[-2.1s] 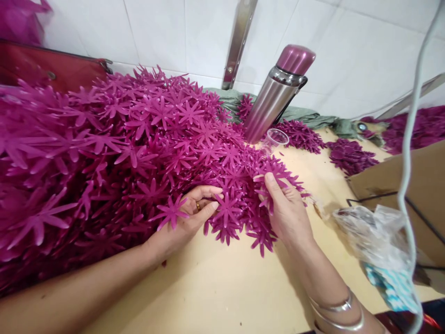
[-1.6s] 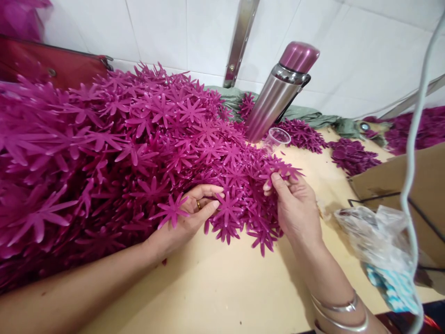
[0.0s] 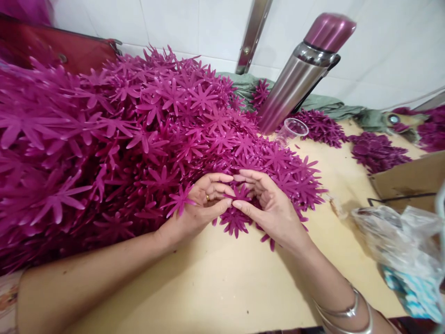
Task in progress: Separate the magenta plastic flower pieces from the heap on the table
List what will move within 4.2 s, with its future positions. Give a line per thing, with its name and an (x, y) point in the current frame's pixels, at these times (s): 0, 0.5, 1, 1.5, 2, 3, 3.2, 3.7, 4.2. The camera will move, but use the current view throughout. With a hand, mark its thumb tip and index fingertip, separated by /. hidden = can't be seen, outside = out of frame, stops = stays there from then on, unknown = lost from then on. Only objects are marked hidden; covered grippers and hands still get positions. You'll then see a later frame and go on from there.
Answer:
magenta plastic flower piece: hidden hidden hidden (265, 180) (274, 185) hidden hidden hidden hidden
left hand: (236, 200)/(231, 180) (238, 202)/(233, 185) (241, 208)/(239, 191) (232, 197)/(234, 182) (231, 195)/(230, 173) (233, 196)/(230, 175) (233, 197)/(233, 180) (230, 196)/(229, 177) (235, 204)/(237, 194)
right hand: (234, 200)/(239, 178) (240, 192)/(248, 196) (240, 192)/(252, 215) (275, 169)/(257, 170) (274, 169)/(273, 169) (287, 168)/(290, 156) (264, 180)/(266, 162) (243, 189)/(247, 187) (237, 195)/(243, 195)

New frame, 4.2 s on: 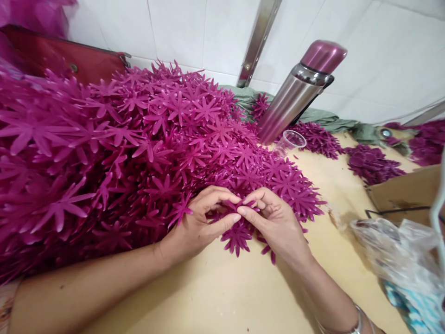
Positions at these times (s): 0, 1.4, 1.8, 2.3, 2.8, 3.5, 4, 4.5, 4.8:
magenta plastic flower stack: (239, 204) (242, 204) (243, 207) (239, 209) (232, 192) (235, 192) (233, 195) (244, 203) (240, 202)
magenta plastic flower piece: hidden hidden hidden hidden (258, 187) (271, 186) (257, 195) hidden hidden
left hand: (236, 214)/(239, 204) (240, 217)/(238, 203) (235, 214)/(239, 211) (226, 207)/(234, 210) (225, 191)/(225, 194) (230, 199)/(230, 193) (228, 195)/(227, 197) (238, 207)/(234, 192) (234, 204)/(234, 202)
right hand: (238, 205)/(244, 205) (240, 205)/(251, 203) (236, 209)/(248, 206) (240, 213)/(249, 208) (260, 191)/(263, 179) (274, 185)/(277, 188) (258, 194)/(253, 184) (242, 203)/(248, 204) (248, 198)/(255, 199)

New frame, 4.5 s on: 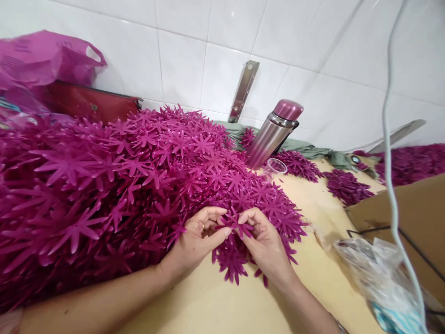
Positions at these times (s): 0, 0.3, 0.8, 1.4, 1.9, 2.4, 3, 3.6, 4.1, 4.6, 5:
magenta plastic flower stack: (235, 225) (232, 224) (230, 229) (234, 227) (234, 227) (233, 227) (224, 216) hidden hidden hidden hidden
left hand: (230, 228)/(226, 215) (226, 226)/(227, 224) (229, 227)/(220, 235) (230, 232)/(229, 229) (229, 231)/(227, 232) (230, 233)/(229, 231) (228, 222)/(219, 210) (224, 218)/(219, 208) (224, 222)/(222, 211) (235, 236)/(232, 226) (223, 220)/(221, 225)
right hand: (234, 224)/(239, 226) (238, 220)/(244, 221) (250, 212)/(252, 216) (232, 226)/(241, 231) (239, 223)/(249, 232) (234, 227)/(243, 233) (260, 205)/(255, 205) (249, 213)/(246, 201) (238, 221)/(241, 223) (227, 234)/(238, 222) (223, 236)/(233, 215)

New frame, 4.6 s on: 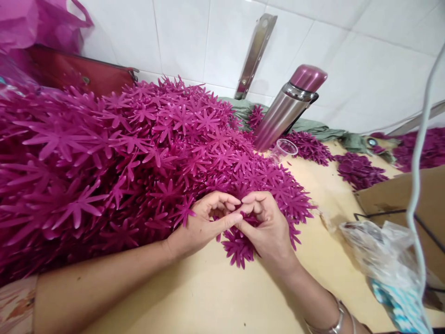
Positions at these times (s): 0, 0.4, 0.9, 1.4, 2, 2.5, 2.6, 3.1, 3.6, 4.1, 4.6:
magenta plastic flower piece: (238, 208) (230, 204) (237, 205) (236, 203) (341, 136) hidden hidden hidden hidden hidden hidden
bunch of magenta plastic flowers: (309, 148) (309, 148) (309, 148) (309, 148) (309, 148) (311, 156) (312, 163) (318, 175) (337, 174) (335, 171) (335, 171)
left hand: (241, 216)/(238, 205) (228, 200)/(226, 205) (238, 212)/(234, 200) (232, 205)/(230, 206) unknown
right hand: (233, 213)/(244, 202) (228, 216)/(239, 195) (238, 204)/(239, 206) (238, 209)/(234, 204) (330, 132)/(324, 134) (301, 158)/(311, 154) (300, 166)/(311, 162) (298, 179)/(305, 177) (317, 181)/(322, 172) (283, 218)/(285, 206) (280, 222)/(280, 211)

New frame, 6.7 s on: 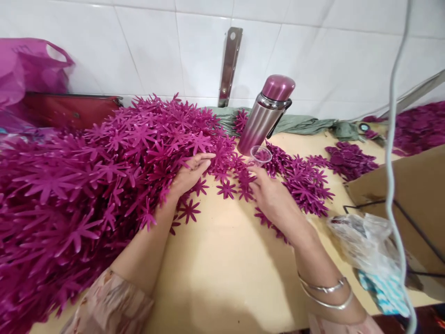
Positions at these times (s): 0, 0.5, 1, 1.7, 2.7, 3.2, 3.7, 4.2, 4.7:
magenta eight-petal plastic flower: (147, 216) (147, 216) (147, 216) (147, 216) (147, 216) (147, 216) (147, 216) (147, 216) (164, 250)
magenta plastic flower piece: hidden hidden hidden hidden hidden hidden (236, 176) (239, 183) (236, 185)
left hand: (211, 162)/(216, 157) (217, 168)/(221, 165) (215, 162)/(214, 166) (211, 174)/(214, 173) (214, 162)/(215, 160) (215, 164)/(216, 162) (237, 178)/(235, 180) (238, 188)/(230, 182) (237, 187)/(234, 185)
right hand: (251, 184)/(245, 169) (246, 166)/(235, 155) (246, 150)/(241, 144) (245, 159)/(249, 167) (249, 156)/(240, 168) (281, 168)/(270, 181) (284, 202)/(270, 213) (248, 184)/(249, 176) (242, 192)/(232, 186)

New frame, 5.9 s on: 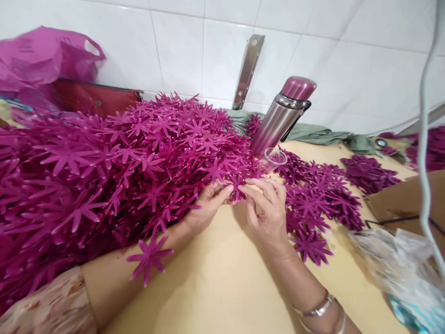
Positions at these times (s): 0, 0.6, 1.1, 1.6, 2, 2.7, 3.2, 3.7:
magenta eight-petal plastic flower: (149, 258) (149, 257) (150, 260) (151, 260) (170, 290) (174, 294) stops
magenta plastic flower piece: (236, 185) (240, 193) (240, 192) (239, 194) (238, 183) (240, 189) (241, 193) (237, 188)
left hand: (235, 187)/(235, 186) (243, 196)/(239, 191) (243, 194)/(238, 196) (241, 193)/(235, 197) (237, 192)/(236, 191) (240, 192)/(237, 193) (243, 196)/(238, 193) (236, 192)/(230, 193)
right hand: (254, 194)/(242, 188) (245, 193)/(244, 189) (244, 192)/(244, 191) (243, 193)/(243, 194) (261, 184)/(260, 186) (242, 195)/(247, 185) (242, 195)/(245, 198) (230, 217)/(237, 214)

